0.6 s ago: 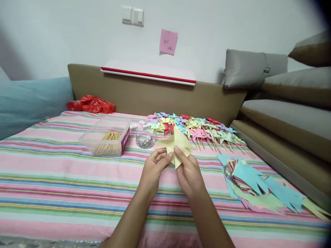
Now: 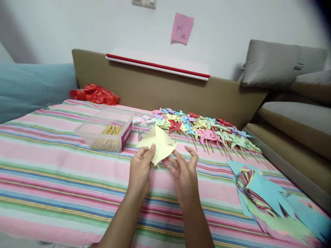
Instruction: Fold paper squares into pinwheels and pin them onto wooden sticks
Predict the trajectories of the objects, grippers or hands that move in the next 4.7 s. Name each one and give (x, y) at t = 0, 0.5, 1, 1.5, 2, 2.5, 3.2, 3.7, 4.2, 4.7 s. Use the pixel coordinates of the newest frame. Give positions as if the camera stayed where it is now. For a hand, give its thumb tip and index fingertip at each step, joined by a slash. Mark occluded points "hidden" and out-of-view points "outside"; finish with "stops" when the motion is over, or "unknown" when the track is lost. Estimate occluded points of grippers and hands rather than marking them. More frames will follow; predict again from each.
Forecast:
yellow paper pinwheel: (157, 145) (148, 150) (159, 153) (162, 153) (157, 153) (169, 163) (179, 157) (175, 157) (156, 151) (164, 152)
left hand: (158, 145)/(157, 150) (148, 152)/(147, 159) (160, 156)/(157, 163) (163, 158)/(161, 166) (159, 155)/(155, 164) (165, 164)/(162, 169) (170, 165)/(163, 149) (171, 160)/(172, 161) (155, 151)/(153, 150) (162, 156)/(161, 161)
right hand: (178, 152)/(184, 146) (154, 165)/(152, 166) (162, 160)/(163, 165) (164, 160)/(166, 166) (160, 168)/(160, 168) (172, 164)/(168, 161) (176, 158)/(175, 154) (172, 159)/(172, 157) (169, 163)/(181, 147) (169, 161)/(169, 160)

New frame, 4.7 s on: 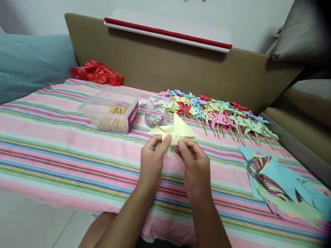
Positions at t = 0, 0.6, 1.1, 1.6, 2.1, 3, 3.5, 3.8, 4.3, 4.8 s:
yellow paper pinwheel: (174, 132) (181, 134) (166, 129) (115, 118) (115, 120) (134, 117) (149, 121) (164, 130) (185, 142) (189, 145)
left hand: (172, 135)/(170, 141) (182, 140)/(179, 146) (164, 131)/(164, 132) (112, 122)/(113, 116) (112, 124)/(111, 119) (131, 120)/(132, 118) (147, 124)/(147, 123) (163, 130)/(162, 131) (182, 143)/(179, 147) (185, 145)/(183, 151)
right hand: (181, 141)/(179, 141) (182, 141)/(183, 144) (192, 139)/(192, 141) (161, 113)/(161, 114) (157, 120)/(153, 120) (193, 152)/(190, 150) (186, 163)/(187, 152) (190, 163)/(189, 155) (203, 155)/(201, 152) (218, 153)/(215, 151)

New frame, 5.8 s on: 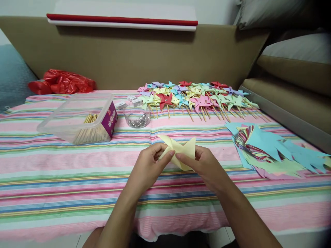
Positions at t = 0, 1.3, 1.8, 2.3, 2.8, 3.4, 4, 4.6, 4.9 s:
yellow paper pinwheel: (179, 152) (161, 141) (169, 138) (173, 139) (175, 140) (156, 135) (157, 135) stops
small metal pin: (191, 141) (191, 141) (191, 141) (191, 141) (191, 141) (191, 141) (194, 144) (196, 146) hidden
left hand: (176, 151)/(175, 156) (160, 138)/(160, 141) (170, 141)/(170, 148) (175, 143)/(172, 150) (176, 145)/(173, 152) (156, 136)/(157, 138) stops
right hand: (176, 154)/(174, 153) (177, 155)/(184, 137) (177, 146)/(175, 149) (177, 146)/(179, 148) (177, 146)/(180, 150) (207, 137)/(207, 135) (197, 149)/(191, 146) (202, 153)/(196, 146) (201, 152)/(198, 156)

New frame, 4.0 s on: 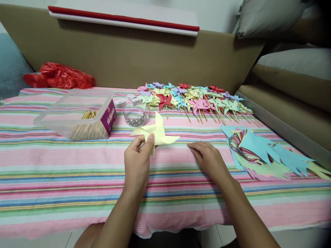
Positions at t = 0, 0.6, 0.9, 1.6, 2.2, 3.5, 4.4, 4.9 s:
yellow paper pinwheel: (156, 134) (155, 134) (157, 135) (176, 143) (179, 142) (182, 144) stops
small metal pin: (194, 147) (193, 147) hidden hidden (182, 149) hidden hidden hidden
left hand: (154, 135)/(156, 137) (155, 134)/(155, 138) (157, 135)/(157, 138) (175, 146)/(174, 153) (179, 148)/(177, 153) (180, 150)/(181, 149) stops
right hand: (193, 149)/(187, 146) (198, 153)/(192, 147) (197, 153)/(194, 156) (178, 150)/(178, 151) (183, 150)/(181, 150) (187, 148)/(192, 143) (187, 150)/(184, 143) (187, 149)/(184, 142)

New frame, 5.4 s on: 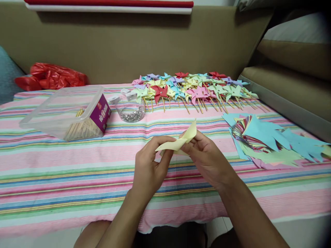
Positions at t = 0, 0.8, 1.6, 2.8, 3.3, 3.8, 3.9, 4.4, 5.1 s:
yellow paper pinwheel: (178, 142) (174, 148) (171, 133) (196, 121) (191, 122) (185, 125) (189, 123) (215, 129) (266, 149)
wooden stick: hidden hidden hidden hidden hidden (66, 92) (74, 81) (171, 117) (213, 144)
left hand: (172, 148)/(176, 142) (167, 149)/(174, 145) (165, 139)/(164, 132) (86, 112)/(82, 110) (90, 118)/(86, 116) (76, 100)/(72, 99) (84, 93)/(83, 96) (173, 132)/(179, 116) (192, 161)/(210, 146)
right hand: (180, 142)/(180, 138) (181, 146)/(179, 143) (172, 132)/(171, 128) (196, 123)/(190, 120) (192, 119)/(186, 117) (186, 124)/(181, 121) (189, 122)/(183, 120) (216, 120)/(208, 124) (281, 127)/(256, 143)

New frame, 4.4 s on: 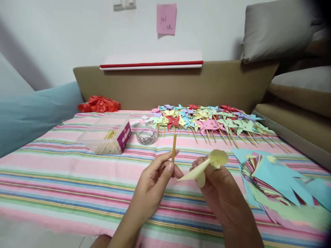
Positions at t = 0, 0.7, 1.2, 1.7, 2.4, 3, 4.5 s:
yellow paper pinwheel: (205, 167) (223, 190) (216, 185) (212, 174) (172, 140) (143, 137) (174, 123)
small metal pin: hidden hidden hidden hidden (179, 143) (151, 140) (183, 125)
wooden stick: (174, 152) (205, 177) (203, 177) (199, 173) (164, 160) (146, 155) (176, 134)
left hand: (173, 164)/(180, 152) (186, 191)/(201, 181) (186, 192)/(201, 188) (181, 192)/(199, 188) (168, 167)/(172, 158) (155, 159)/(159, 155) (141, 160)/(152, 161)
right hand: (205, 161)/(202, 162) (230, 179)/(223, 187) (221, 175)/(219, 181) (212, 173)/(215, 171) (198, 153)/(184, 148) (154, 170)/(154, 177) (184, 142)/(188, 141)

